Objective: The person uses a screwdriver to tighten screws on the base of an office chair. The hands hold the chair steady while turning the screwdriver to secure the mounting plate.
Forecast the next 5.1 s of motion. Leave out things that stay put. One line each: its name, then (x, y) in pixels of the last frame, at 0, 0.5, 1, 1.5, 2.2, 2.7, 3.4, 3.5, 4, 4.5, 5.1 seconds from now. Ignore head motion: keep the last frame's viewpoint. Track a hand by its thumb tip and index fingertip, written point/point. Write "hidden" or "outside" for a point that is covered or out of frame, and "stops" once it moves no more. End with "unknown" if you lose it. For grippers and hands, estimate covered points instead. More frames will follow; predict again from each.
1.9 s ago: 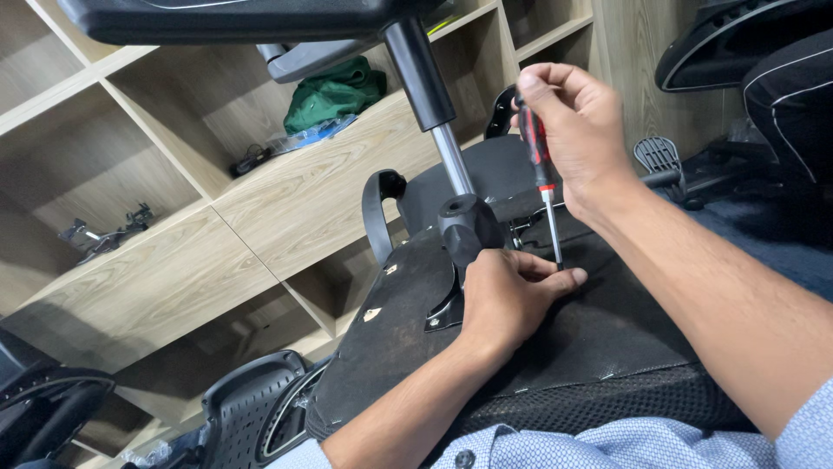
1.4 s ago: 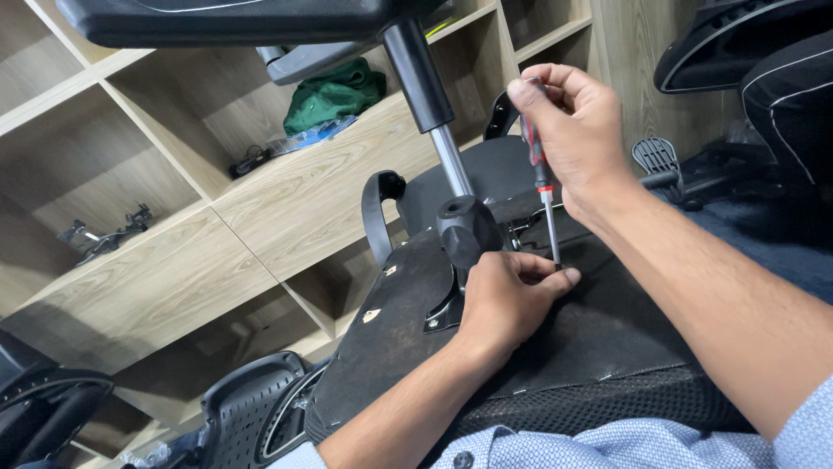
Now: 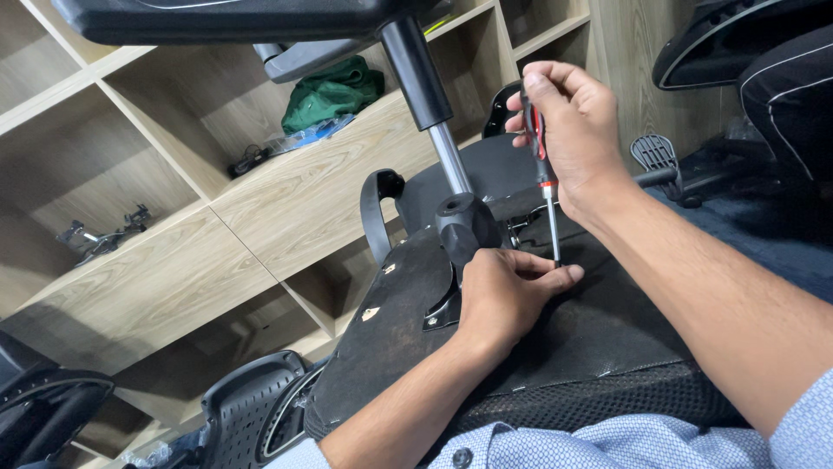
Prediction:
right hand: (530, 75)/(520, 78) (523, 80)/(527, 79) (508, 80)/(513, 83) (539, 72)/(521, 76) (522, 74)/(519, 78) (541, 70)/(517, 74) (539, 76)/(514, 77) (530, 75)/(514, 81) (531, 74)/(517, 72) (510, 80)/(508, 76) (511, 82)/(506, 76)

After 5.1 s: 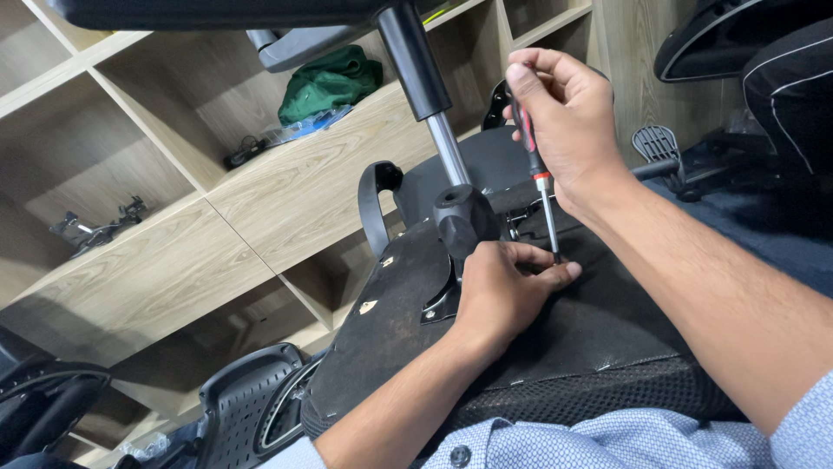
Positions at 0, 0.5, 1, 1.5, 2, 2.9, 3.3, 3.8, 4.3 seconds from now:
right hand: (512, 70)/(507, 64) (507, 70)/(513, 65) (511, 71)/(506, 70) (534, 65)/(515, 63) (520, 60)/(512, 67) (519, 64)/(511, 68) (535, 58)/(517, 59) (516, 64)/(509, 65) (505, 72)/(509, 62)

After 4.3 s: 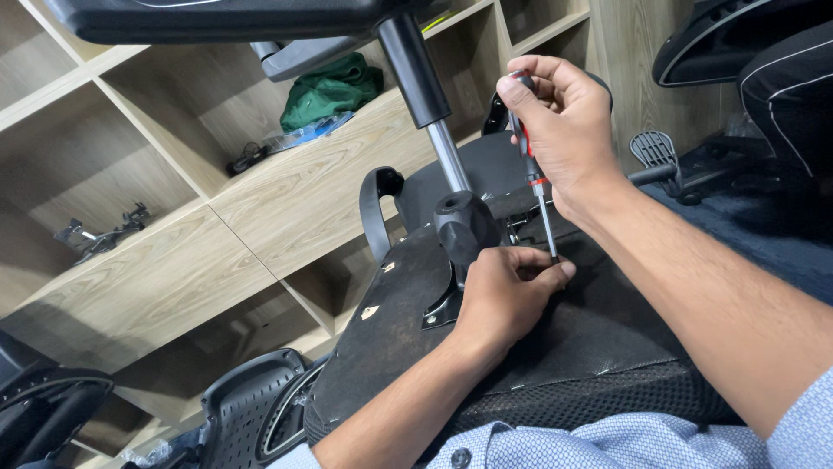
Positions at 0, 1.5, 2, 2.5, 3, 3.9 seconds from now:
right hand: (503, 82)/(507, 72) (505, 73)/(508, 71) (535, 69)/(519, 72) (494, 94)/(518, 69) (499, 90)/(517, 64) (511, 71)/(520, 70)

